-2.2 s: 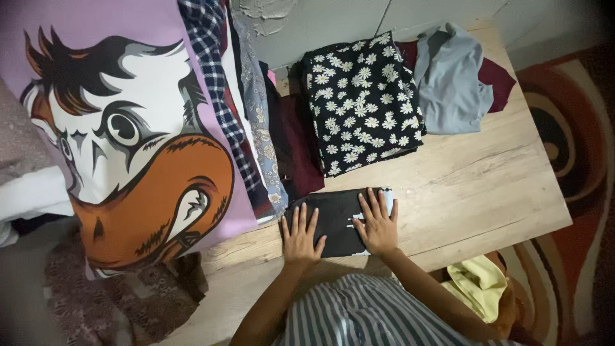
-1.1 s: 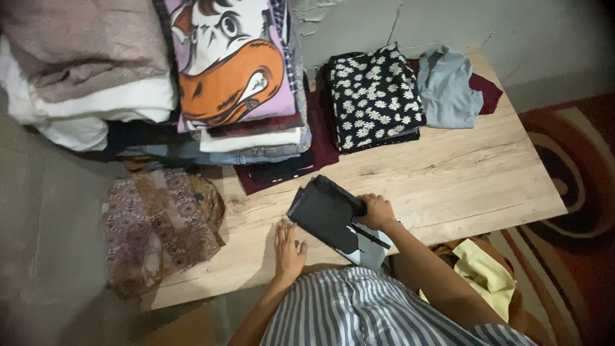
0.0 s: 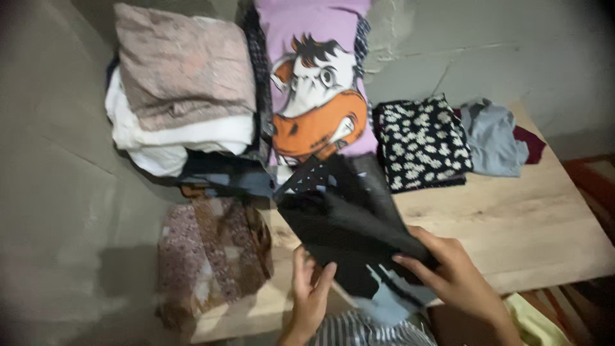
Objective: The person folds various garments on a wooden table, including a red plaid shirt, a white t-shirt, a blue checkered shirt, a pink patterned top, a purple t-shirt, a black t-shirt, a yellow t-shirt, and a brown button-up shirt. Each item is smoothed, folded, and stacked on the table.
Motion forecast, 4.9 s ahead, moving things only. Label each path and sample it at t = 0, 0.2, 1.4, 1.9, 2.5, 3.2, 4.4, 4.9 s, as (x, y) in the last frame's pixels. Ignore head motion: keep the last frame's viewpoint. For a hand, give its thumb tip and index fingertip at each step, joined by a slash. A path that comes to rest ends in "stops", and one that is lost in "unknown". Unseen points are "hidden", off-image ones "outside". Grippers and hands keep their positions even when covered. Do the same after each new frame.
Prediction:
black t-shirt with light blue print: (354, 235) (341, 211) (326, 66) (159, 63) (153, 61) stops
pale yellow t-shirt: (538, 323) (538, 323) (538, 323) (538, 323) (538, 323) (538, 323) (517, 332) (583, 339)
left hand: (330, 265)/(314, 240) (296, 241)/(277, 215) (242, 99)/(204, 56) (138, 96)/(98, 60) (157, 101)/(143, 75) (304, 230)/(297, 195) (463, 330)/(473, 312) (483, 344)/(479, 303)
right hand: (400, 261)/(398, 228) (390, 237)/(421, 182) (330, 80)/(319, 49) (161, 20)/(130, 11) (164, 81)/(142, 50) (350, 203)/(341, 174) outside (531, 339)/(530, 336)

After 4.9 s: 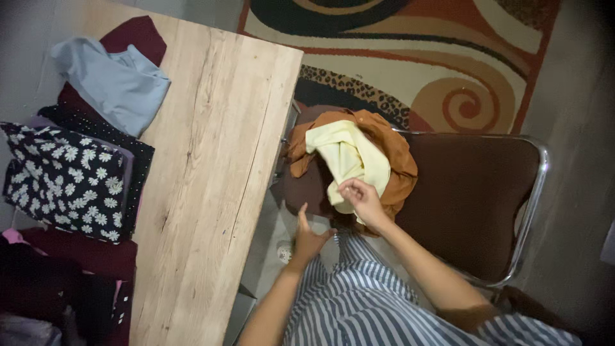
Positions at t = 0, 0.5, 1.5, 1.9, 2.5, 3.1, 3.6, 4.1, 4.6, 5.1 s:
pale yellow t-shirt: (350, 161) (339, 221) outside outside outside outside outside outside outside outside
left hand: (334, 230)/(305, 204) (313, 237)/(314, 215) outside outside outside outside outside outside outside outside
right hand: (341, 193)/(340, 191) (431, 231)/(433, 232) outside outside outside outside outside outside outside outside

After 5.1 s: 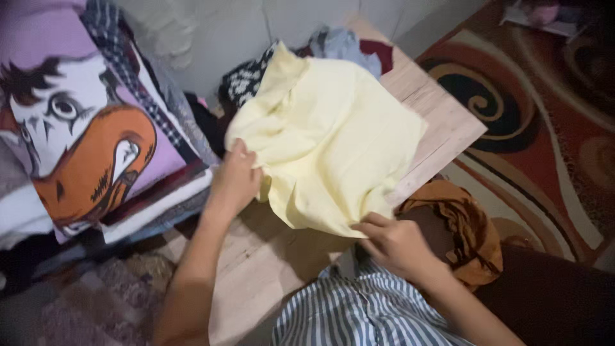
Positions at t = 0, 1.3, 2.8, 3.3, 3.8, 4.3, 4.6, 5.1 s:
pale yellow t-shirt: (327, 142) (337, 163) (329, 154) (322, 144) (316, 144) (315, 125) (314, 123) (342, 169)
left hand: (256, 170)/(253, 159) (321, 287)/(325, 281) (317, 229)/(313, 216) (302, 226)/(292, 220) (289, 210)/(277, 206) (281, 137)/(263, 128) (271, 141)/(269, 140) (290, 224)/(293, 223)
right hand: (363, 240)/(355, 229) (412, 198)/(402, 188) (363, 231)/(362, 224) (358, 159)/(352, 158) (366, 161)/(354, 152) (329, 82)/(321, 64) (339, 83)/(339, 77) (413, 140)/(406, 133)

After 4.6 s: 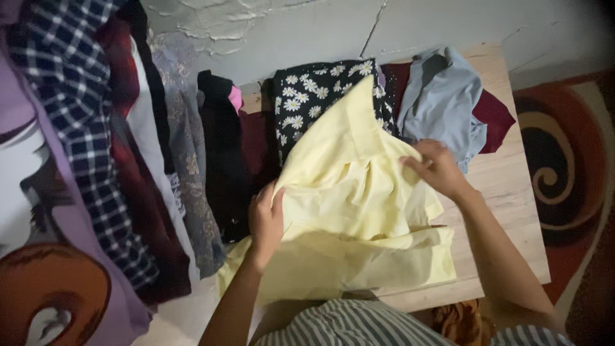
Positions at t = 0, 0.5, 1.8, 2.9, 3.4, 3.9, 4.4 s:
pale yellow t-shirt: (344, 197) (342, 251) (323, 267) (280, 276) (275, 269) (283, 280) (300, 262)
left hand: (282, 192)/(280, 184) (255, 282)/(261, 273) (263, 260)/(258, 251) (219, 286)/(214, 270) (253, 297)/(251, 271) (250, 263)/(269, 251) (258, 288)/(252, 278)
right hand: (404, 161)/(408, 151) (436, 275)/(435, 262) (366, 252)/(372, 236) (264, 320)/(264, 282) (307, 275)/(322, 259) outside (330, 336)/(337, 320)

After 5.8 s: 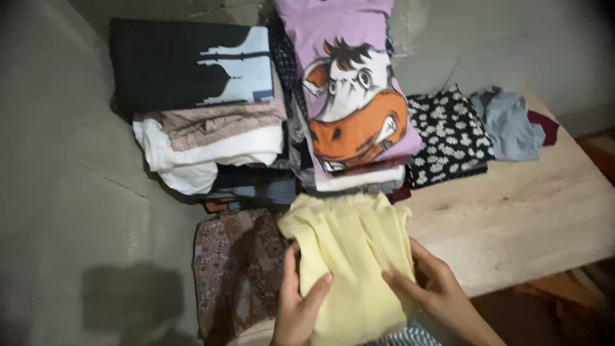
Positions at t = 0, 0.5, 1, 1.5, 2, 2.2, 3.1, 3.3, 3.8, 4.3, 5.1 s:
pale yellow t-shirt: (351, 264) (269, 159) (211, 82) (202, 70) stops
orange-brown button-up shirt: (562, 293) (562, 293) (562, 293) (562, 293) (562, 293) (562, 293) (562, 293) (556, 284) (577, 281) (542, 284) (536, 261)
left hand: (329, 276)/(310, 239) (238, 198)/(178, 189) (197, 108)/(180, 97) (214, 80)/(197, 58) (286, 141)/(268, 106) (351, 181)/(344, 137) (491, 284)/(509, 261) (507, 284)/(519, 264) (498, 272)/(482, 266) (489, 284)/(483, 276) (549, 265)/(546, 245)
right hand: (388, 275)/(383, 244) (307, 142)/(286, 113) (222, 48)/(197, 26) (240, 83)/(204, 50) (323, 139)/(286, 97) (378, 190)/(372, 137) (532, 320)/(544, 313) (535, 323)/(549, 322) (546, 299)/(550, 298) (535, 310)/(529, 309) (502, 303)/(534, 289)

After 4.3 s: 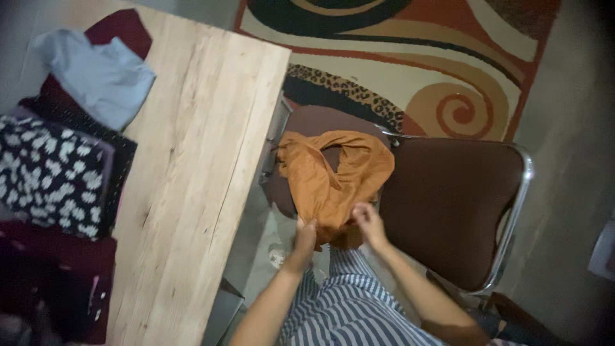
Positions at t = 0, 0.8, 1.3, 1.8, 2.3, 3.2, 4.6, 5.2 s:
orange-brown button-up shirt: (336, 187) outside outside outside outside outside outside (113, 235)
left hand: (315, 220)/(310, 209) outside outside outside outside outside unknown
right hand: (352, 207)/(353, 202) (300, 306)/(299, 284) outside outside outside outside/(314, 345) outside (185, 334)/(163, 318)

